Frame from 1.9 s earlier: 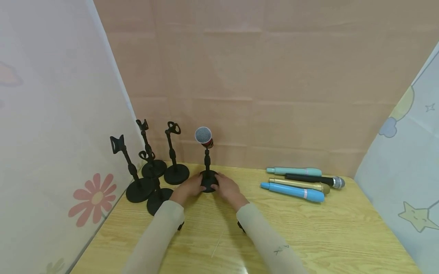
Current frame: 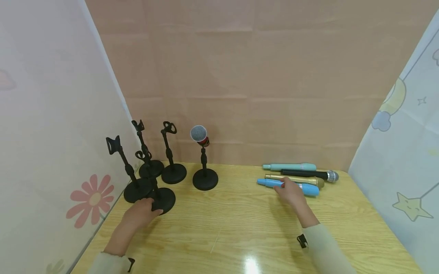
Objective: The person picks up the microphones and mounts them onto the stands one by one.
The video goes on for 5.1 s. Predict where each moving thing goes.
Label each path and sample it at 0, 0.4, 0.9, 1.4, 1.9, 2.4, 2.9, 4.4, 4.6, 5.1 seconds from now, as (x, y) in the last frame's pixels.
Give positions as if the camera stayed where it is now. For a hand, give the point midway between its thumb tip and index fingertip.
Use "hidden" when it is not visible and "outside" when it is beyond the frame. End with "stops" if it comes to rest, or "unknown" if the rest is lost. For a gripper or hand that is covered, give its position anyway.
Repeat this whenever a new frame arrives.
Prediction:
bright blue microphone: (290, 186) (290, 186) (290, 186) (294, 187) (299, 188) (308, 183) (310, 181) (304, 172) (303, 171) (297, 167)
black microphone stand: (154, 183) (154, 182) (154, 182) (153, 182) (153, 182) (153, 182) (157, 185) (167, 188) (170, 190) (179, 193)
left hand: (158, 210) (156, 207) (159, 205) (159, 205) (159, 204) (160, 205) (163, 207) (173, 214) (176, 215) (184, 218)
right hand: (282, 186) (292, 188) (292, 192) (297, 191) (305, 191) (312, 184) (316, 176) (301, 166) (300, 165) (293, 163)

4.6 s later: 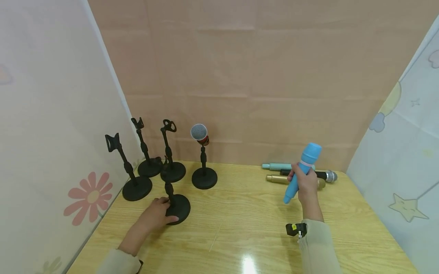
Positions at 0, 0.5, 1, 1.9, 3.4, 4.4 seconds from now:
bright blue microphone: (303, 171) (297, 167) (294, 165) (286, 161) (271, 161) (269, 162)
black microphone stand: (169, 189) (178, 191) (185, 193) (197, 196) (205, 195) (218, 201)
left hand: (175, 214) (184, 217) (191, 219) (202, 222) (209, 219) (221, 228)
right hand: (299, 165) (292, 163) (289, 163) (279, 162) (264, 163) (261, 164)

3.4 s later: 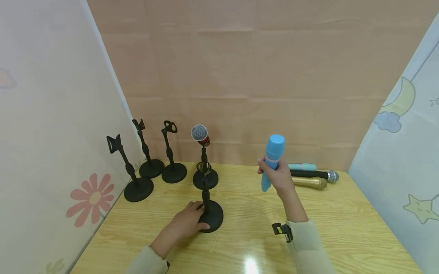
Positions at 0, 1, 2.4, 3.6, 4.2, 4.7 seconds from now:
bright blue microphone: (272, 161) (269, 162) (261, 158) (252, 162) (253, 169) (252, 175)
black microphone stand: (206, 196) (219, 202) (239, 208) (245, 209) stops
left hand: (210, 220) (222, 228) (242, 235) (247, 235) stops
right hand: (264, 163) (262, 164) (250, 165) (243, 164) (243, 174) (243, 180)

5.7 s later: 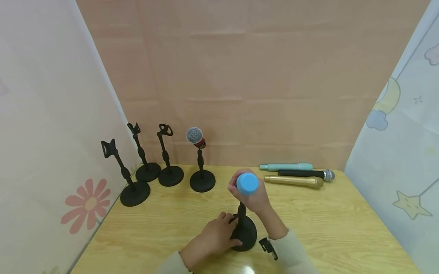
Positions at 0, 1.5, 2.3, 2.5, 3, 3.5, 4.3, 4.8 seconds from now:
bright blue microphone: (248, 183) (247, 186) (245, 184) (244, 183) (236, 161) (228, 146) (227, 136) (228, 133)
black microphone stand: (241, 211) (242, 211) (242, 211) (241, 209) (235, 189) (228, 176) (227, 165) (228, 162)
left hand: (244, 235) (252, 213) (247, 228) (241, 236) (235, 215) (230, 198) (230, 186) (230, 183)
right hand: (234, 186) (243, 238) (243, 236) (246, 234) (240, 213) unknown

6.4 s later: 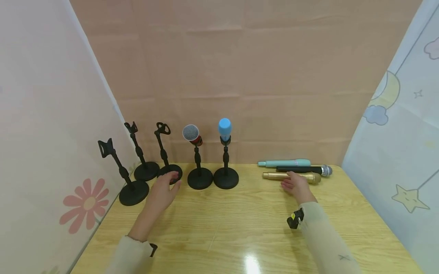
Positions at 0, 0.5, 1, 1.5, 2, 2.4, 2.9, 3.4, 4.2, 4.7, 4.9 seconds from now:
gold microphone: (293, 177) (293, 177) (295, 177) (304, 175) (309, 168) (311, 168) (306, 164) (299, 161) (291, 161) (286, 163) (283, 163)
black microphone stand: (123, 172) (123, 172) (124, 173) (124, 172) (124, 172) (125, 172) (132, 174) (139, 176) (160, 181) (174, 185) (176, 184)
left hand: (182, 180) (151, 175) (126, 175) (127, 180) (131, 192) (135, 193) (140, 195) (148, 197) (168, 204) (181, 207) (182, 206)
right hand: (295, 176) (303, 176) (308, 178) (316, 176) (321, 164) (317, 163) (309, 157) (299, 152) (287, 153) (283, 156) (280, 157)

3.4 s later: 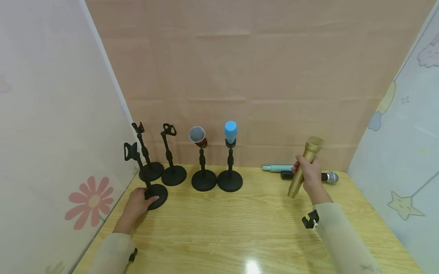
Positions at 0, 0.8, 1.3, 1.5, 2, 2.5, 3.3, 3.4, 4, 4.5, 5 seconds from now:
gold microphone: (305, 166) (296, 165) (291, 167) (288, 167) (286, 168) (284, 165) (283, 163) (282, 162) (280, 160) (274, 157) (269, 152)
black microphone stand: (144, 176) (164, 182) (178, 186) (180, 185) (189, 189) (197, 192) (216, 202) (218, 203) (233, 209) (238, 211) (242, 213)
left hand: (152, 197) (172, 205) (185, 208) (186, 207) (192, 213) (202, 216) (220, 227) (222, 228) (237, 235) (239, 236) (244, 237)
right hand: (305, 156) (292, 157) (288, 159) (285, 161) (282, 162) (279, 161) (277, 161) (275, 161) (270, 162) (263, 162) (257, 158)

